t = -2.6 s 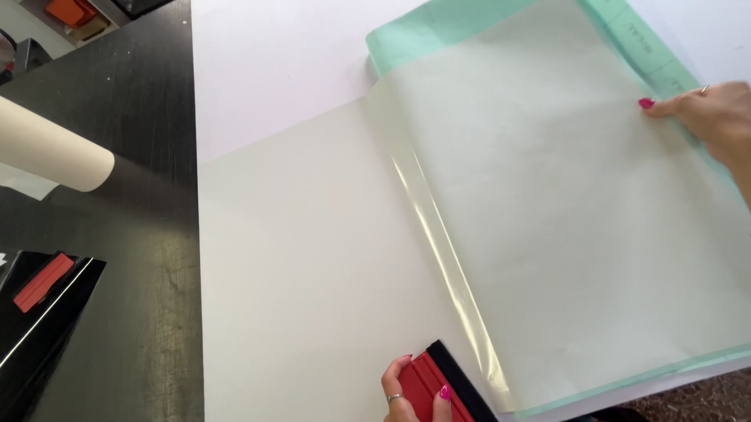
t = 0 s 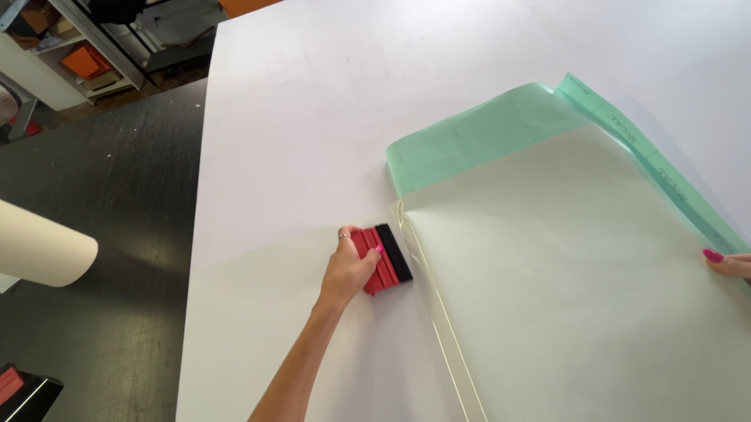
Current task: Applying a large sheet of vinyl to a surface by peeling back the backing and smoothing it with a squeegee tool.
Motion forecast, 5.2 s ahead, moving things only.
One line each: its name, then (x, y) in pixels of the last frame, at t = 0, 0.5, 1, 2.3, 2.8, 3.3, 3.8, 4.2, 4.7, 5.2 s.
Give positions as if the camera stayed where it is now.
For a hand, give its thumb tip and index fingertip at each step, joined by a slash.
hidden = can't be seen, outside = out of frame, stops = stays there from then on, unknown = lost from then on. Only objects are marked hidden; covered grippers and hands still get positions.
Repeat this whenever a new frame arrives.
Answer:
red squeegee with black felt edge: (383, 258) (388, 224) (392, 253) outside outside hidden hidden hidden hidden hidden
vinyl sheet with green backing: hidden (563, 279) (571, 292) (595, 355) (599, 345) (584, 295) (556, 255) (575, 261) (584, 265) (602, 334)
left hand: (379, 253)/(362, 234) (378, 218)/(371, 204) (389, 243)/(371, 231) outside outside outside/(412, 381) (408, 254)/(380, 224) (411, 252)/(383, 223) (397, 265)/(377, 243) unknown

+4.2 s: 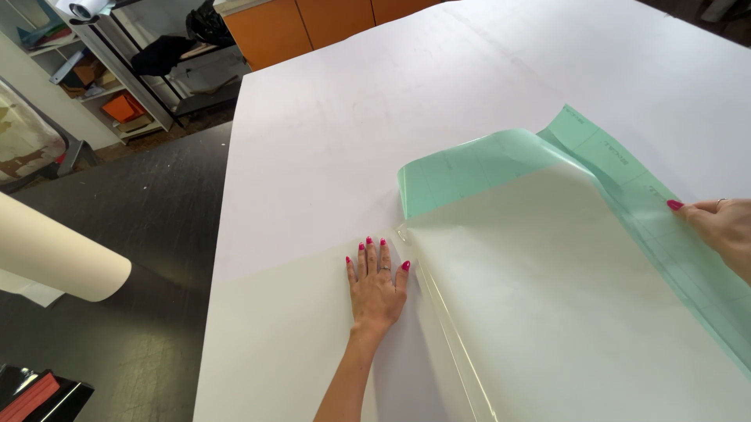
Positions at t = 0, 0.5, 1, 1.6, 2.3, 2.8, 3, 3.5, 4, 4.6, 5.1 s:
red squeegee with black felt edge: hidden hidden hidden outside outside outside (433, 383) (396, 258) (390, 232) (383, 277) outside
vinyl sheet with green backing: (557, 275) (569, 281) (578, 338) (590, 345) (581, 349) (579, 343) (578, 331) (565, 299) (567, 306) (580, 334) (589, 351)
left hand: (405, 265)/(382, 241) (392, 276)/(376, 257) unknown
right hand: (670, 199)/(678, 215) (692, 196)/(698, 218) (647, 246)/(659, 234) (642, 268)/(666, 273) (639, 268)/(664, 278) (641, 269)/(662, 274) (642, 267)/(667, 272) (646, 267)/(666, 276) (640, 264)/(665, 278) (644, 269)/(672, 285) (643, 271)/(676, 281)

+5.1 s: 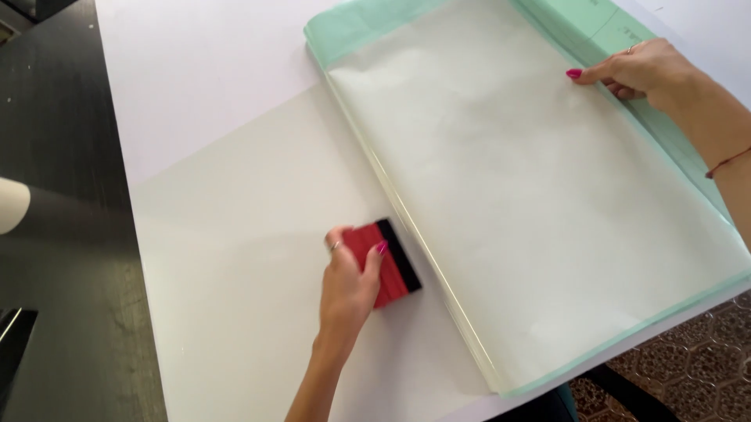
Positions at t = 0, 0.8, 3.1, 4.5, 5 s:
red squeegee with black felt edge: (385, 263) hidden (328, 194) (332, 240) (449, 375)
vinyl sheet with green backing: (516, 170) (513, 170) (542, 134) (529, 173) (533, 168)
right hand: (567, 74)/(598, 79) (696, 66)/(713, 55) outside (575, 65)/(591, 78) (576, 63)/(588, 72)

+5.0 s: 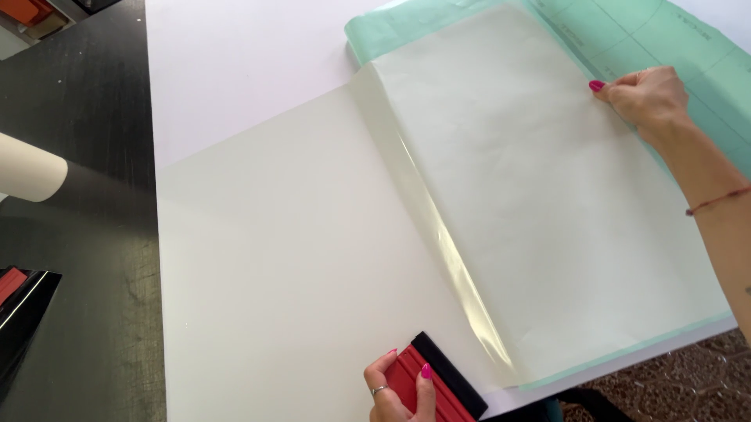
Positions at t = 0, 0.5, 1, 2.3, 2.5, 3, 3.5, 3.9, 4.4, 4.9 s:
red squeegee with black felt edge: (437, 381) (450, 361) (458, 356) (363, 158) (354, 136) (332, 93) (352, 148) (339, 123) (320, 181) (329, 179)
vinyl sheet with green backing: (540, 188) (544, 191) (547, 189) (522, 150) (516, 141) (511, 139) (517, 150) (518, 149) (498, 99) (343, 103)
left hand: (422, 370)/(395, 358) (432, 338)/(409, 324) (444, 338)/(425, 320) (347, 143)/(333, 144) (340, 120)/(326, 122) (316, 75)/(301, 70) (343, 131)/(333, 129) (324, 113)/(312, 108) (307, 169)/(295, 155) (324, 164)/(305, 158)
right hand: (589, 89)/(601, 98) (590, 90)/(603, 100) (591, 89)/(606, 98) (596, 84)/(605, 105) (597, 87)/(604, 105) (596, 88)/(609, 106) (599, 97)/(612, 113) (594, 89)/(607, 109) outside/(578, 8) outside

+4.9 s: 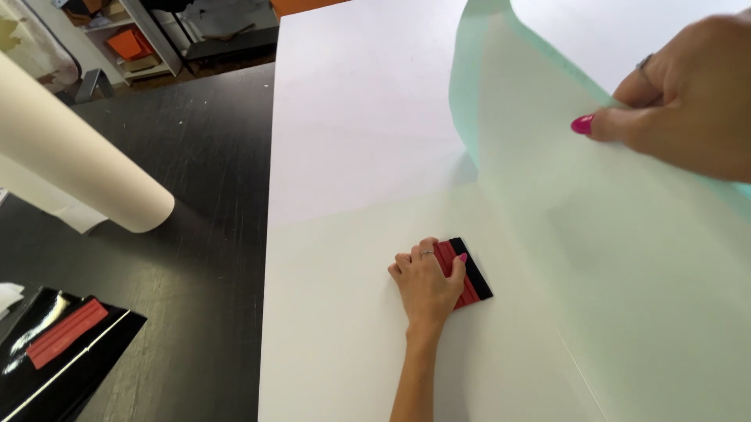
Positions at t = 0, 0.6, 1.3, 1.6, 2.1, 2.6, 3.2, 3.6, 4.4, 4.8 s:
red squeegee with black felt edge: (461, 273) (463, 271) (460, 274) (462, 273) (506, 294) (483, 239) (467, 208) (508, 264) outside outside
vinyl sheet with green backing: (598, 234) (558, 264) (667, 229) (668, 268) (650, 259) (641, 259) (639, 260) (657, 284) (669, 321) (672, 319)
left hand: (461, 258)/(436, 246) (457, 254)/(434, 247) (460, 257)/(435, 245) (464, 256)/(438, 243) (496, 270)/(473, 269) (474, 219)/(456, 218) (465, 187)/(448, 185) (507, 243)/(487, 238) outside outside
right hand: (579, 122)/(625, 142) (541, 165)/(622, 192) outside (729, 203)/(743, 213) (712, 218)/outside (709, 217)/(725, 227) (711, 217)/(723, 228) (709, 219)/(725, 231) (702, 220)/(740, 230) (701, 221)/(736, 230)

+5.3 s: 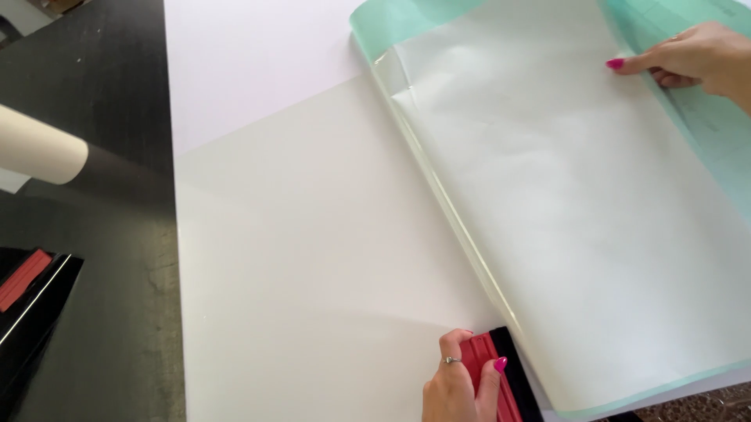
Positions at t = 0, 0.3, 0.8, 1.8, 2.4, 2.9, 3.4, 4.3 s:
red squeegee with black felt edge: (501, 377) (362, 286) (383, 128) (382, 132) (382, 132) (354, 105) (370, 92) (388, 157)
vinyl sheet with green backing: (563, 182) (553, 168) (556, 127) (560, 139) (562, 128) (558, 141) (545, 144) (562, 166)
left hand: (493, 355)/(467, 335) (353, 260)/(336, 258) (376, 103)/(360, 109) (374, 107)/(357, 112) (372, 108)/(358, 113) (347, 83)/(328, 89) (363, 70)/(341, 72) (391, 138)/(373, 129)
right hand: (608, 59)/(650, 62) (610, 58)/(654, 62) outside outside (603, 97)/(608, 50) (607, 100)/(613, 55) (604, 102)/(610, 55) (608, 103)/(615, 59)

